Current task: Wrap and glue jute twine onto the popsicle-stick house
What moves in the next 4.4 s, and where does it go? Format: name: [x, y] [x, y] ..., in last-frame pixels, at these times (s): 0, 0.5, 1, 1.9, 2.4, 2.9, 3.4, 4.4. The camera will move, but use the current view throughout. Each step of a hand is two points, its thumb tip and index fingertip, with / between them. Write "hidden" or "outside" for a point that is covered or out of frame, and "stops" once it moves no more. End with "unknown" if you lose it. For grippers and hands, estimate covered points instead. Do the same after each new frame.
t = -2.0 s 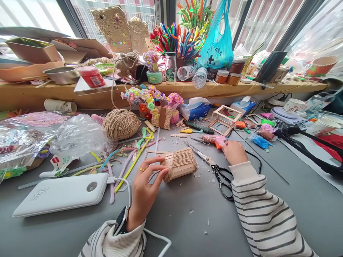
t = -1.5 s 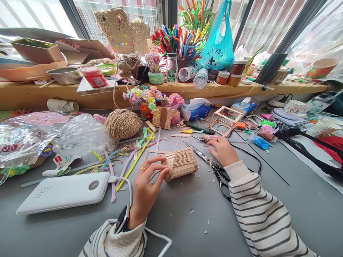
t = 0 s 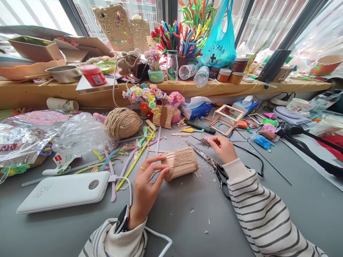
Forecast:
small silver scissors: [204, 142] [209, 142] [209, 145] [203, 161] [201, 161] [208, 150] [202, 157] [180, 183]
right hand: [208, 140]/[210, 143] [213, 139]/[211, 141] [211, 142]/[211, 142] [203, 160]/[202, 160] [205, 163]/[203, 163] [207, 153]/[210, 154] [198, 166]/[201, 177] [187, 189]/[182, 213]

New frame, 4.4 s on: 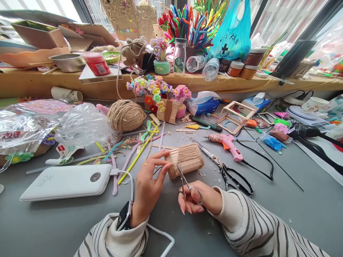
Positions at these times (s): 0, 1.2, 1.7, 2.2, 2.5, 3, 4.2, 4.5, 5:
small silver scissors: [184, 181] [181, 180] [182, 178] [182, 176] stops
right hand: [192, 189]/[185, 211] [178, 189]/[181, 205] [173, 187]/[183, 205] [175, 184]/[183, 203] [173, 184]/[185, 202] [174, 183]/[186, 202] [173, 182]/[182, 201] stops

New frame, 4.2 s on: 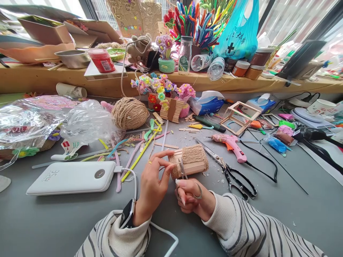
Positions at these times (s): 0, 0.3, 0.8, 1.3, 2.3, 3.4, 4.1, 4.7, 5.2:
small silver scissors: [184, 175] [184, 174] [184, 174] [184, 176] [193, 181] [217, 176] [228, 157] [223, 152] [216, 154]
left hand: [171, 165]/[171, 169] [171, 164]/[171, 169] [171, 164]/[170, 169] [171, 165]/[171, 169] [168, 182]/[173, 165] [155, 178]/[161, 182] [147, 158]/[144, 149] [189, 171]/[198, 160] [186, 176]/[195, 166]
right hand: [177, 181]/[185, 201] [176, 181]/[185, 199] [176, 182]/[187, 199] [178, 183]/[187, 198] [190, 186]/[184, 203] [202, 197]/[193, 192] [210, 158]/[220, 155] [211, 156]/[218, 155] [212, 157]/[211, 153]

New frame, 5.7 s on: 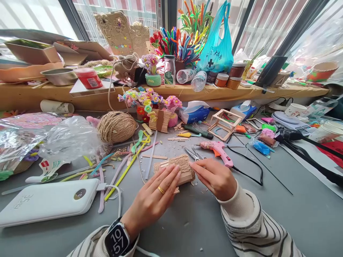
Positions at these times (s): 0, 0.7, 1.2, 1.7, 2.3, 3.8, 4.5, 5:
short piece of jute twine: [142, 171] [140, 170] [139, 170] [177, 192] [181, 174] [182, 168] [180, 170] [178, 170]
left hand: [173, 189]/[181, 177] [173, 187]/[181, 175] [172, 187]/[180, 174] [171, 193]/[176, 189] [162, 181]/[166, 178] [169, 176]/[176, 175] [171, 172]/[175, 171] [168, 171]/[167, 160]
right hand: [198, 169]/[190, 166] [196, 166]/[187, 163] [193, 174]/[188, 168] [184, 189]/[184, 192] [203, 163]/[203, 168] [192, 161]/[188, 167] [186, 166]/[186, 173] [186, 167]/[186, 173]

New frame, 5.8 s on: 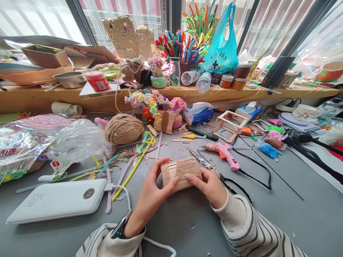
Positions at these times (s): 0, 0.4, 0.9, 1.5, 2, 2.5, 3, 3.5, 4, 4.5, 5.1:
left hand: [175, 176]/[169, 161] [176, 176]/[168, 160] [175, 182]/[165, 160] [178, 183]/[165, 159] [178, 182]/[166, 161] [177, 187]/[163, 160] [176, 187]/[160, 160] [177, 191]/[152, 159] [177, 179]/[163, 157] [177, 178]/[164, 158] [175, 182]/[183, 175]
right hand: [187, 174]/[183, 171] [189, 175]/[183, 169] [190, 179]/[183, 171] [190, 177]/[183, 175] [183, 183]/[183, 174] [189, 185]/[186, 179] [192, 183]/[191, 180] [191, 186]/[192, 184] [190, 178]/[193, 180] [190, 177]/[193, 181] [190, 174]/[189, 175]

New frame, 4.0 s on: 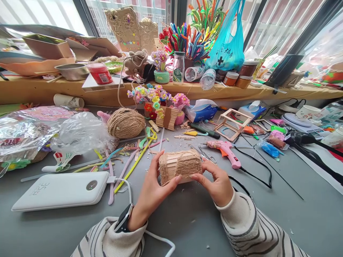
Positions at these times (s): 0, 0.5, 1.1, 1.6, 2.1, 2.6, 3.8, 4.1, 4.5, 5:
pink hot glue gun: [225, 149] [225, 149] [225, 149] [225, 149] [225, 149] [225, 149] [225, 149] [224, 147] [234, 138] [223, 150]
short piece of jute twine: hidden hidden hidden [188, 162] [180, 158] [186, 159] hidden hidden hidden hidden
left hand: [178, 175]/[164, 152] [178, 174]/[166, 154] [177, 178]/[184, 171] [175, 177]/[179, 177] [158, 168]/[161, 166] [168, 174]/[174, 175] [174, 174]/[161, 150] [174, 173]/[160, 150] [176, 177]/[161, 150] [176, 175]/[160, 150]
right hand: [192, 174]/[195, 177] [192, 173]/[194, 177] [192, 170]/[190, 172] [198, 163]/[194, 171] [197, 162]/[196, 170] [197, 162]/[195, 170] [222, 145]/[229, 152] [218, 151]/[224, 153] [228, 145]/[235, 149] [215, 157]/[223, 159]

